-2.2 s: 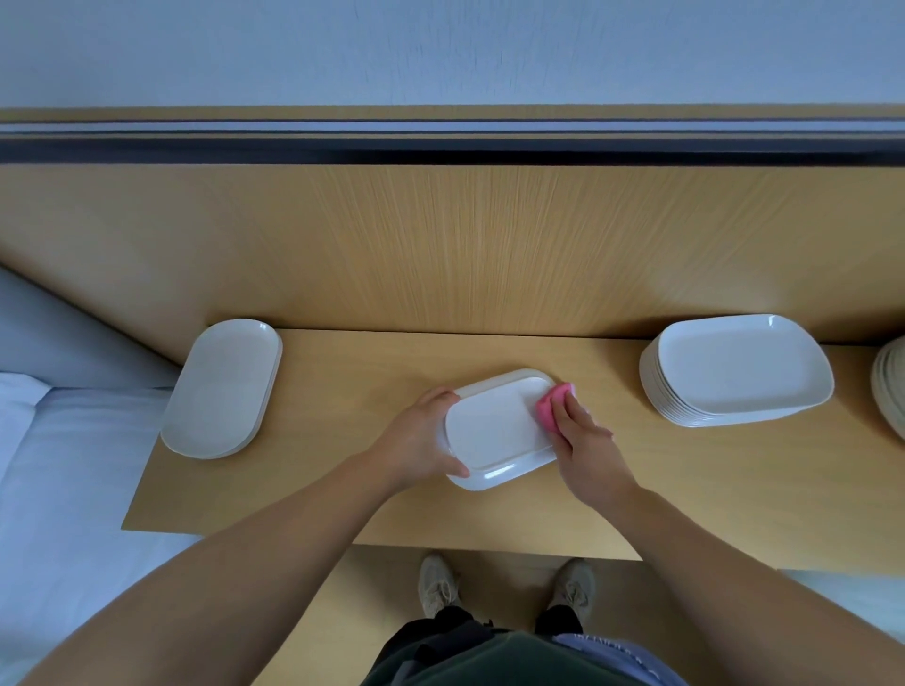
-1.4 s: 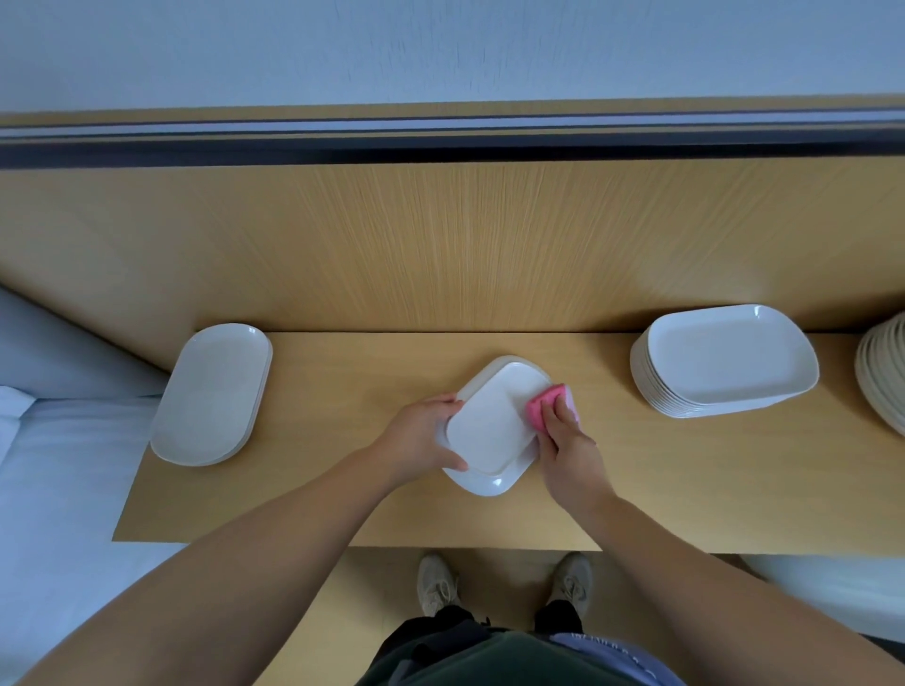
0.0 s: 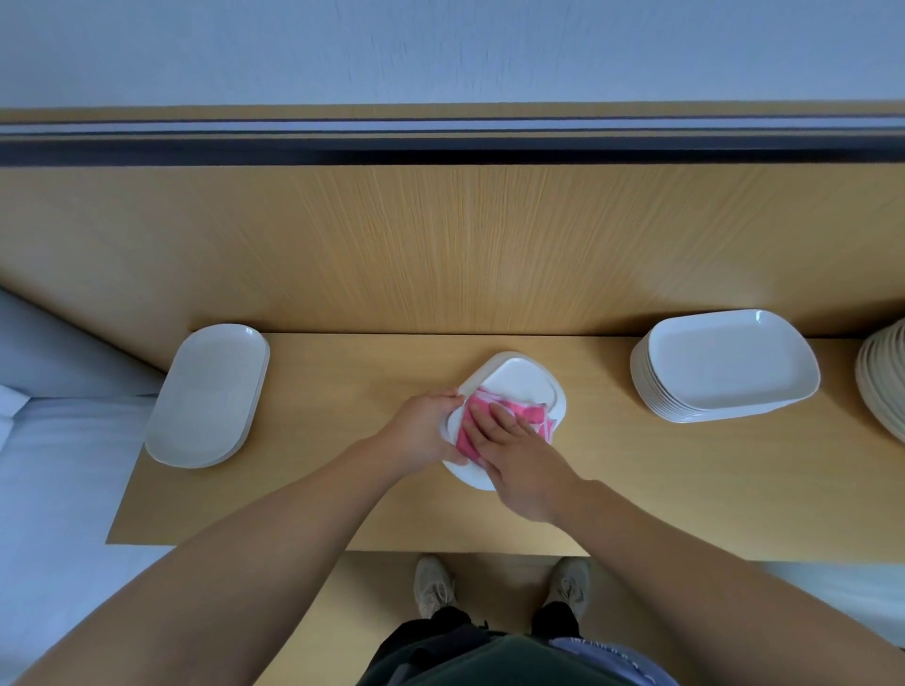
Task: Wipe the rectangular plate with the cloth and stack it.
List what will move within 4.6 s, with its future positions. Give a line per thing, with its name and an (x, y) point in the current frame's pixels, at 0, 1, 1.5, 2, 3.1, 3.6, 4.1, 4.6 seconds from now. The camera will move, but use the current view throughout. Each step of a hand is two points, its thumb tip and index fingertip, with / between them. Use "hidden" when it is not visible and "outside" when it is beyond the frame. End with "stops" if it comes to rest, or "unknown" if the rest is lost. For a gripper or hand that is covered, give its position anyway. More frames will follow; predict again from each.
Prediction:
pink cloth: (498, 421) (535, 390) (563, 367) (509, 369) (348, 395) (357, 395) (412, 376) (666, 362)
white rectangular plate: (505, 419) (495, 414) (497, 397) (389, 376) (229, 395) (231, 387) (208, 387) (208, 387)
left hand: (465, 461)/(465, 395) (467, 454)/(460, 390) (488, 452)/(487, 425) (372, 450)/(376, 434) (188, 469)/(218, 433) (211, 459)/(229, 424) (302, 408)/(293, 375) (516, 366)/(512, 339)
right hand: (478, 454)/(464, 413) (545, 401)/(525, 378) (583, 379)/(558, 345) (534, 383)/(500, 349) (373, 412)/(342, 378) (381, 411)/(351, 378) (435, 394)/(408, 358) (682, 387)/(670, 340)

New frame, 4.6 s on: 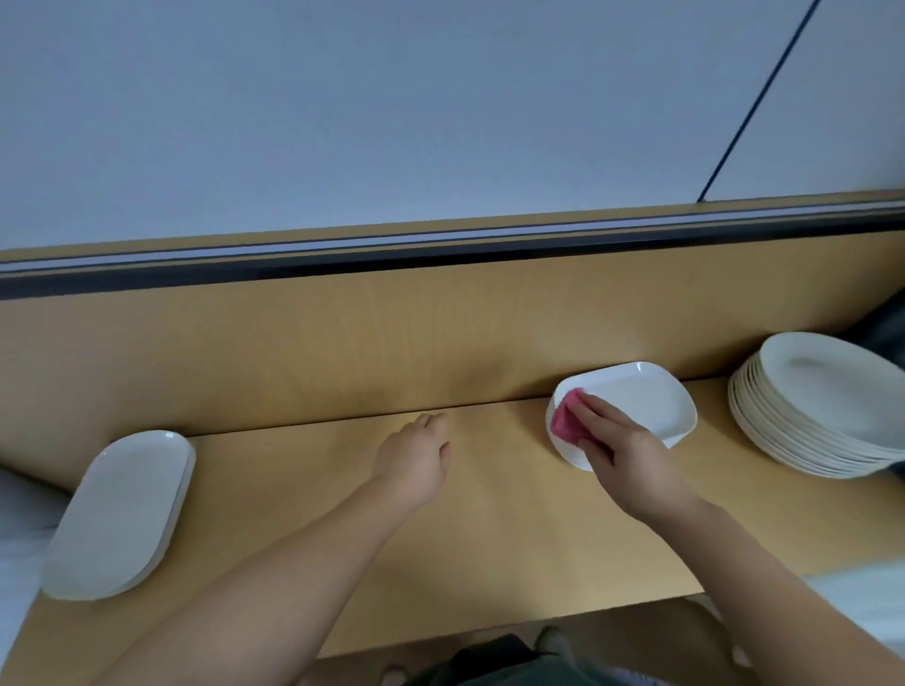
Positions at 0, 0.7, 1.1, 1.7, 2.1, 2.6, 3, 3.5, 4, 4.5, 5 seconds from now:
pink cloth: (568, 417) (707, 407) (694, 391) (563, 400) (508, 429) (466, 455) (450, 463) (410, 476) (414, 475) (426, 507) (493, 497)
white rectangular plate: (632, 402) (604, 418) (595, 413) (482, 459) (456, 489) stops
left hand: (447, 437)/(442, 413) (569, 407)/(559, 404) (556, 394)/(554, 393) (414, 446)/(417, 439) (384, 470)/(389, 461) (417, 516)/(391, 451) (414, 529)/(389, 455) (412, 527)/(388, 451) (409, 526)/(388, 456) (413, 523)/(396, 460) (408, 522)/(401, 469)
right hand: (585, 438)/(568, 398) (723, 428)/(707, 389) (714, 411)/(695, 372) (582, 417)/(561, 379) (525, 446)/(506, 408) (479, 472)/(463, 438) (453, 498)/(438, 446) (419, 498)/(398, 453) (430, 501)/(404, 452) (445, 523)/(398, 502) (519, 495)/(469, 498)

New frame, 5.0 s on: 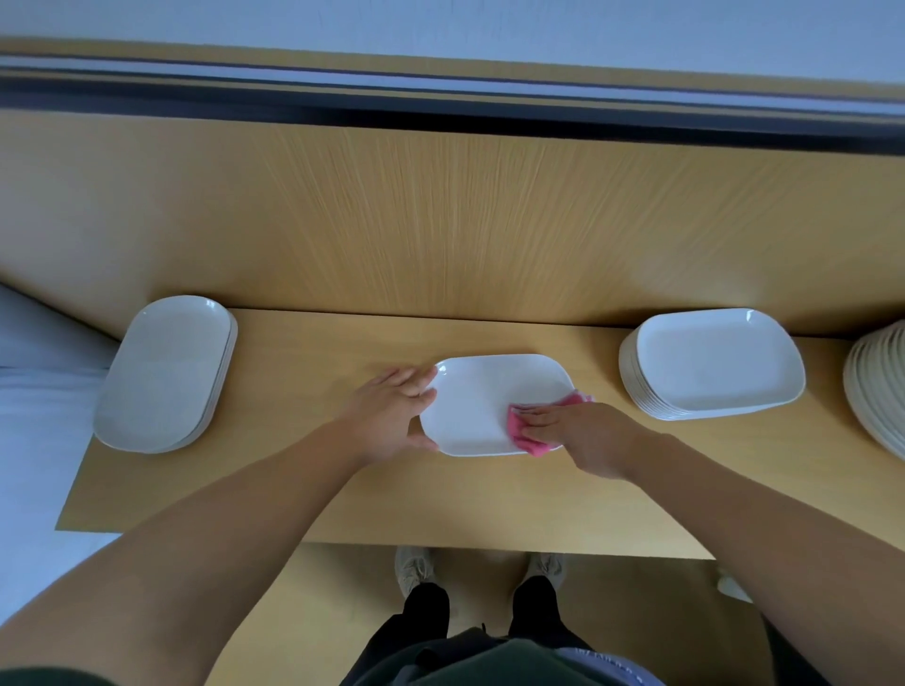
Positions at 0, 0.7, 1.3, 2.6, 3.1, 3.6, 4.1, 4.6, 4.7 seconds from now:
pink cloth: (537, 426) (530, 366) (546, 392) (531, 348) (513, 357) (512, 356) (558, 389) (553, 385) (555, 394)
white rectangular plate: (499, 405) (495, 405) (491, 397) (512, 391) (506, 404) (493, 402) (491, 409) (492, 416) (494, 417)
left hand: (443, 437)/(440, 380) (453, 438)/(461, 410) (450, 437)/(455, 409) (476, 354)/(477, 352) (463, 387)/(466, 385) (447, 386)/(443, 373) (443, 398)/(444, 370) (454, 460)/(450, 382) (455, 461)/(450, 382)
right hand: (567, 429)/(511, 422) (519, 405)/(504, 366) (543, 443)/(540, 418) (567, 378)/(529, 357) (512, 384)/(486, 355) (512, 372)/(492, 340) (554, 407)/(554, 356) (544, 401)/(547, 357) (540, 413)/(548, 370)

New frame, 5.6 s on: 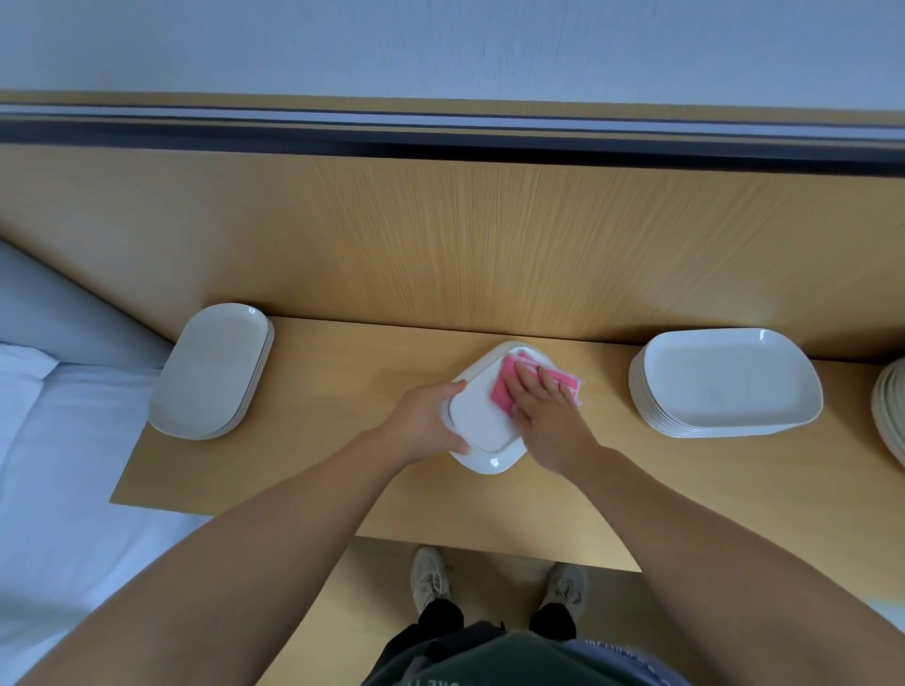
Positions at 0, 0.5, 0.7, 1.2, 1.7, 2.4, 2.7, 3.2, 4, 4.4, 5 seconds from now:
pink cloth: (526, 383) (503, 397) (510, 381) (514, 384) (533, 384) (441, 362) (376, 363) (330, 368) (429, 353) (696, 374) (844, 398)
white rectangular plate: (501, 407) (507, 405) (508, 395) (506, 400) (500, 390) (342, 343) (268, 358) (235, 367) (216, 360) stops
left hand: (469, 451)/(463, 382) (473, 446)/(470, 380) (474, 438)/(468, 370) (472, 443)/(469, 380) (477, 428)/(474, 378) (310, 402)/(317, 400) (218, 420)/(232, 417) (195, 427)/(220, 413) (328, 383)/(327, 356) (556, 374)/(549, 363) (646, 366)/(637, 361)
right hand: (517, 403)/(508, 363) (473, 421)/(479, 373) (482, 395)/(482, 356) (500, 411)/(486, 377) (558, 387)/(527, 375) (475, 365)/(436, 358) (410, 366)/(369, 358) (364, 371)/(324, 362) (451, 360)/(422, 349) (720, 392)/(688, 393) (871, 424)/(849, 375)

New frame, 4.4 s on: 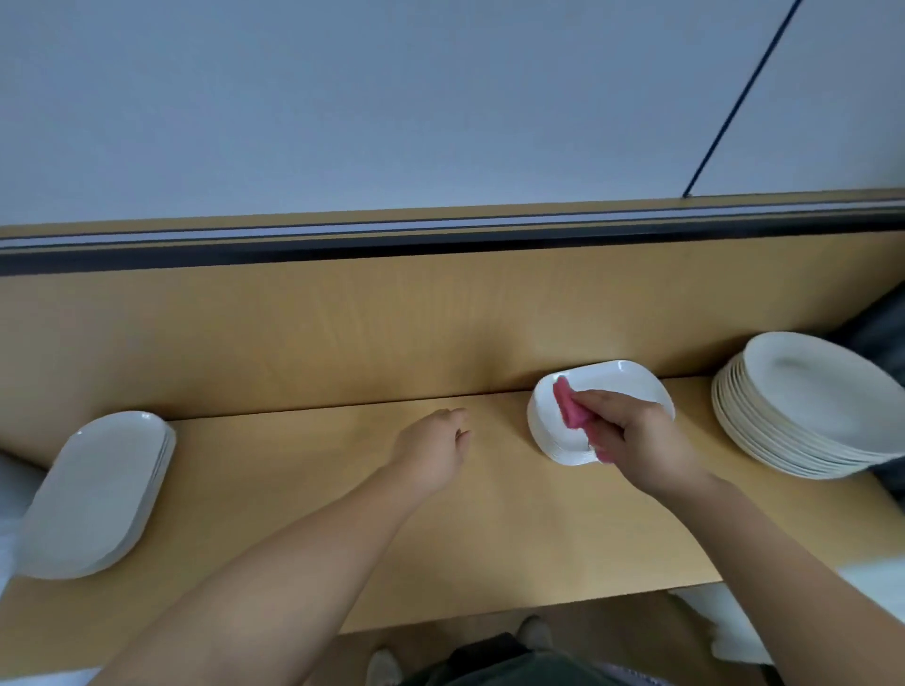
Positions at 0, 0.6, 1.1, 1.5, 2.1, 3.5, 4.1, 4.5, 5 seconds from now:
pink cloth: (571, 406) (685, 407) (677, 406) (677, 404) (594, 381) (450, 452) (430, 471) (419, 488) (445, 505)
white rectangular plate: (611, 396) (606, 409) (605, 408) (602, 404) (524, 416) (442, 489) stops
left hand: (467, 426)/(462, 417) (545, 407)/(538, 404) (545, 407)/(536, 401) (533, 401)/(529, 393) (446, 408)/(455, 400) (401, 531)/(383, 453) (400, 531)/(387, 457) (395, 524)/(382, 452) (392, 527)/(380, 456)
right hand: (591, 418)/(568, 422) (709, 424)/(682, 388) (701, 423)/(675, 391) (700, 418)/(676, 390) (618, 393)/(589, 373) (480, 464)/(453, 455) (412, 513)/(403, 458) (410, 549)/(382, 494) (434, 541)/(413, 517)

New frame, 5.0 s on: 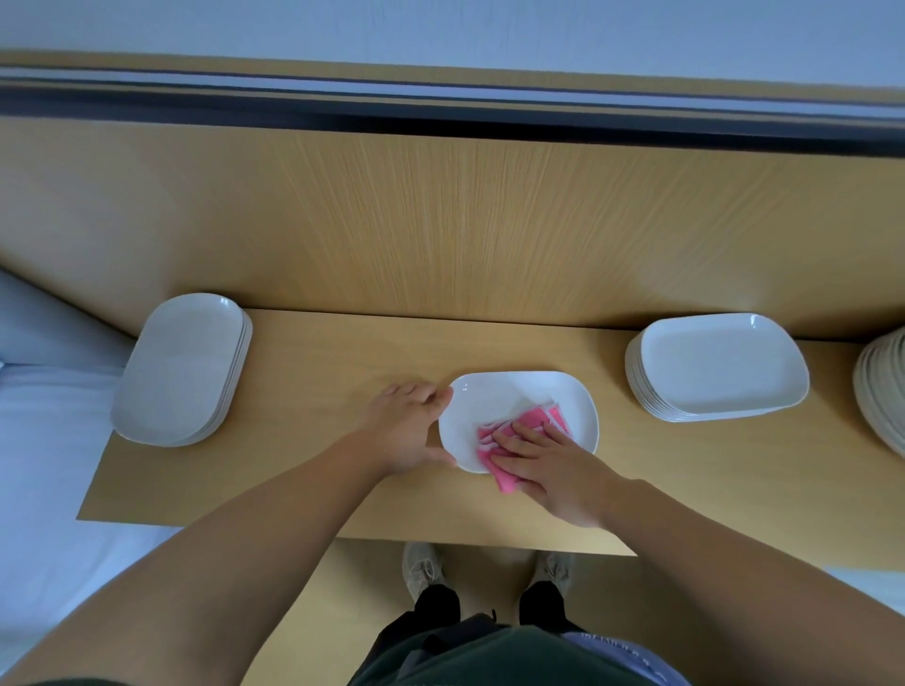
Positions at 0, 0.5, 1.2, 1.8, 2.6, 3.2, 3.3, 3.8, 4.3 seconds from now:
pink cloth: (519, 441) (518, 411) (563, 407) (562, 450) (614, 409) (619, 403) (623, 393) (622, 335) (595, 350)
white rectangular plate: (518, 421) (517, 420) (518, 420) (518, 422) (506, 421) (509, 395) (512, 382) (544, 385) (526, 391)
left hand: (460, 453)/(451, 378) (467, 455)/(459, 406) (473, 456)/(466, 435) (471, 457)/(464, 431) (487, 473)/(491, 438) (466, 445)/(500, 415) (473, 431)/(498, 397) (497, 379)/(500, 357) (493, 359)/(500, 359)
right hand: (507, 477)/(482, 446) (555, 419)/(523, 420) (568, 437)/(539, 398) (559, 469)/(540, 458) (624, 429)/(598, 403) (631, 421)/(604, 399) (634, 410)/(608, 389) (630, 357)/(605, 334) (604, 371)/(577, 352)

